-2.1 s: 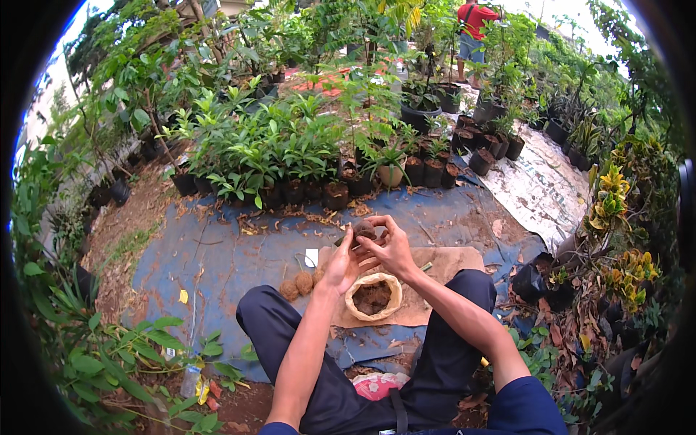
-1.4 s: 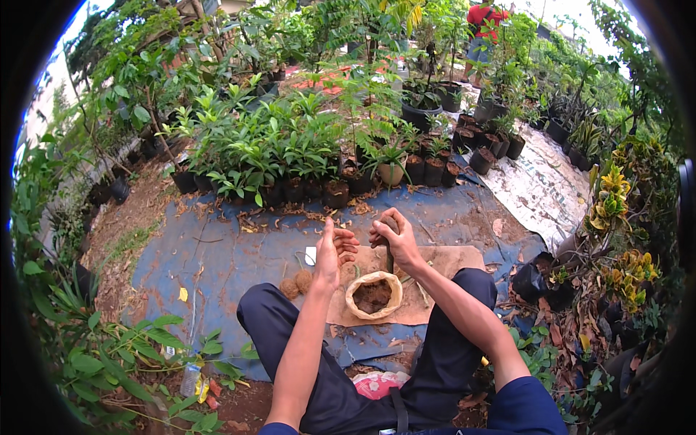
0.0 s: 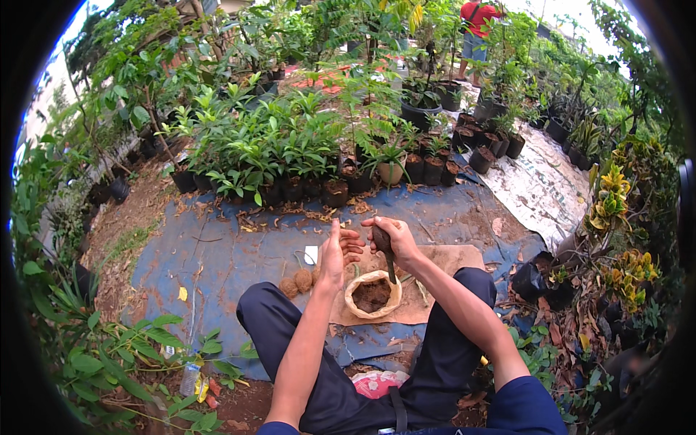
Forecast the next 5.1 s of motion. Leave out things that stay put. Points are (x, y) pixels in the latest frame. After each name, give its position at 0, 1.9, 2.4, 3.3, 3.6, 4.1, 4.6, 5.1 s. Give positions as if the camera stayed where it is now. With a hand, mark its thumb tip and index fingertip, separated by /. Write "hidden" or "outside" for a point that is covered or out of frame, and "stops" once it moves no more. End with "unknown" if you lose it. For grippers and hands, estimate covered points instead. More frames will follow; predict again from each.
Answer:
soil ball with green leaf cutting: (382, 239) (384, 233) (391, 239) (370, 247) (363, 261) (358, 258) (356, 258) (354, 251)
left hand: (333, 222)/(356, 236) (338, 229)/(356, 242) (341, 225)/(358, 238) (367, 235)/(373, 243) (361, 234)/(370, 246) (353, 231)/(362, 245) (349, 228)/(355, 246) (348, 226)/(357, 230)
right hand: (380, 215)/(368, 223) (388, 216)/(377, 208) (383, 218)/(374, 213) (387, 216)/(367, 219) (390, 212)/(368, 225) stops

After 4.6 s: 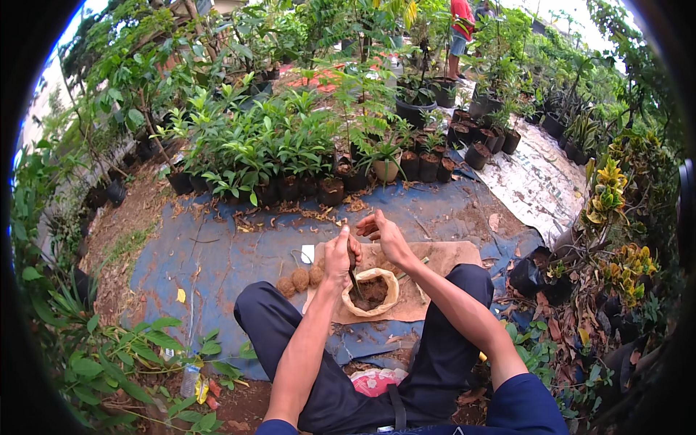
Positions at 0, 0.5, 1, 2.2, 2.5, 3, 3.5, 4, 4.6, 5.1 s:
left hand: (344, 226)/(351, 245) (343, 224)/(352, 228) (333, 223)/(339, 241) (340, 223)/(351, 237) (336, 228)/(353, 232) (337, 230)/(351, 223) (344, 230)/(352, 227) (333, 223)/(348, 238) (340, 221)/(349, 230) (336, 223)/(343, 241)
right hand: (380, 210)/(361, 226) (374, 216)/(365, 226) (367, 240)/(378, 243) (366, 275)/(370, 263) (369, 276)/(370, 263) (371, 276)/(370, 262) (370, 275)/(372, 248) (370, 275)/(372, 244) (371, 274)/(373, 246) (373, 277)/(373, 257)

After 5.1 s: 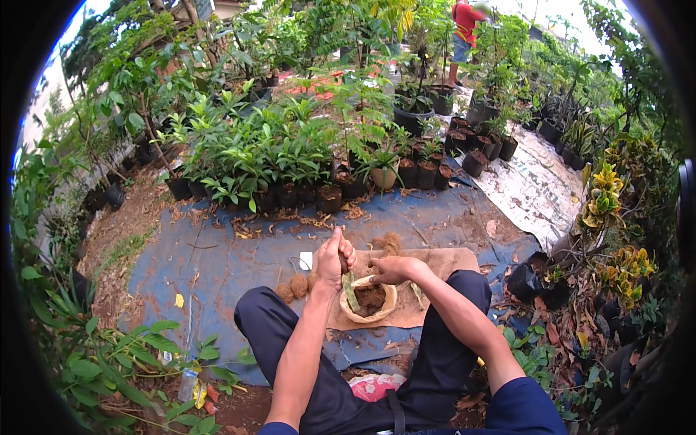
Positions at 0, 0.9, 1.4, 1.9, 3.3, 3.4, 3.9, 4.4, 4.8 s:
soil ball with green leaf cutting: (344, 264) (345, 267) (345, 261) (343, 264) (378, 254) (379, 252) (380, 249) (384, 243) (379, 246)
left hand: (335, 229)/(341, 247) (335, 228)/(339, 253) (335, 230)/(341, 229) (319, 229)/(338, 250) (334, 227)/(346, 231) stops
right hand: (371, 283)/(371, 263) (371, 283)/(373, 266) (369, 277)/(367, 263) (365, 266)/(365, 255) (366, 226)/(369, 241) (372, 221)/(369, 238) (370, 226)/(363, 236) (377, 221)/(369, 223) (370, 222)/(368, 232)

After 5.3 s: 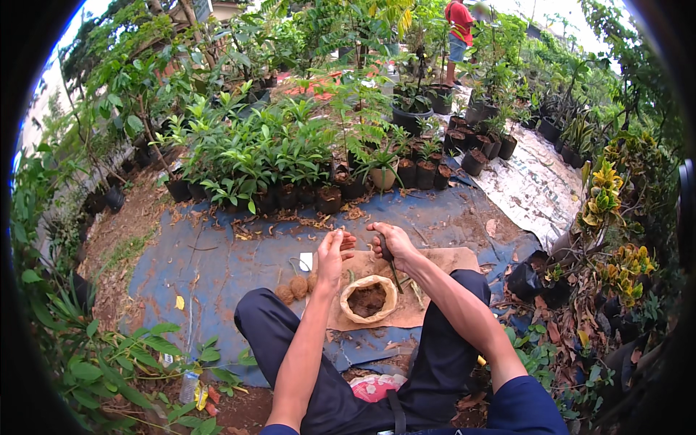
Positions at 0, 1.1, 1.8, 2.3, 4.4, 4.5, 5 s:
soil ball with green leaf cutting: (385, 248) (367, 240) (349, 252) (345, 246) (347, 254) (351, 252) (342, 247)
left hand: (339, 231)/(348, 236) (351, 238)/(365, 247) (346, 235)/(353, 241) (340, 233)/(351, 238) (344, 239)/(350, 248) (339, 238)/(352, 241) (337, 236)/(347, 238)
right hand: (375, 222)/(371, 230) (368, 229)/(363, 217) (374, 224)/(363, 232) (376, 222)/(364, 231) (379, 223)/(370, 237) stops

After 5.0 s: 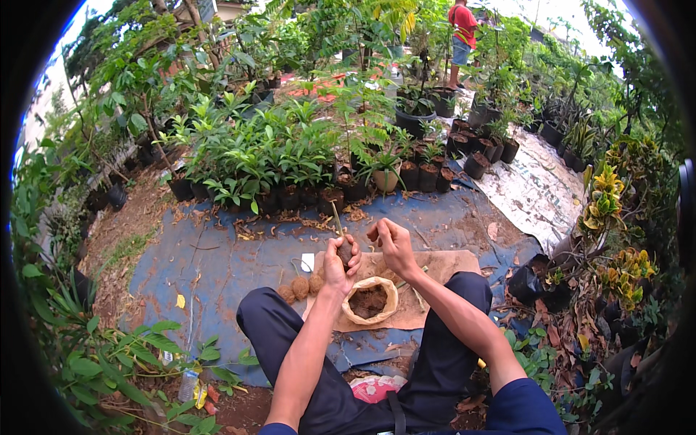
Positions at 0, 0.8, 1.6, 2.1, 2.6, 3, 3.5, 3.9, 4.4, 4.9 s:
right hand: (379, 222)/(373, 235) (377, 224)/(371, 236) (372, 227)/(368, 235) (373, 227)/(369, 235) (371, 227)/(366, 233) stops

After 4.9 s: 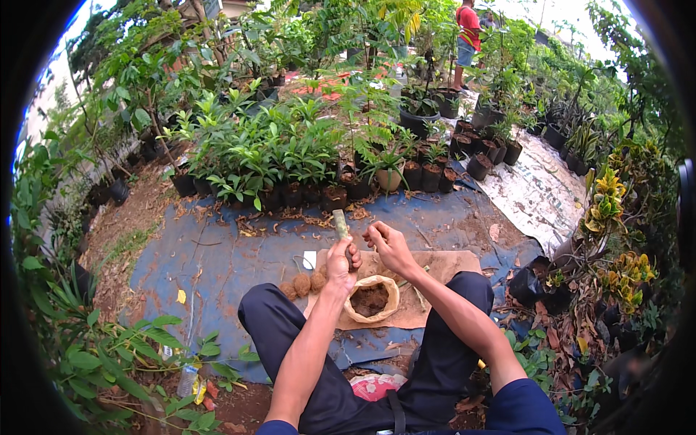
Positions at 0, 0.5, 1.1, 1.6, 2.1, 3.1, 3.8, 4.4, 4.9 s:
soil ball with green leaf cutting: (348, 248) (349, 251) (369, 236) (383, 235) (386, 231) (386, 229) (389, 231) (391, 232) (383, 238)
right hand: (371, 228)/(368, 235) (366, 235)/(366, 236) (371, 229)/(371, 228) (382, 217)/(373, 229) (385, 218)/(381, 227) (387, 215)/(380, 221) (387, 217)/(378, 220) (387, 218)/(383, 226) (380, 227)/(375, 233)

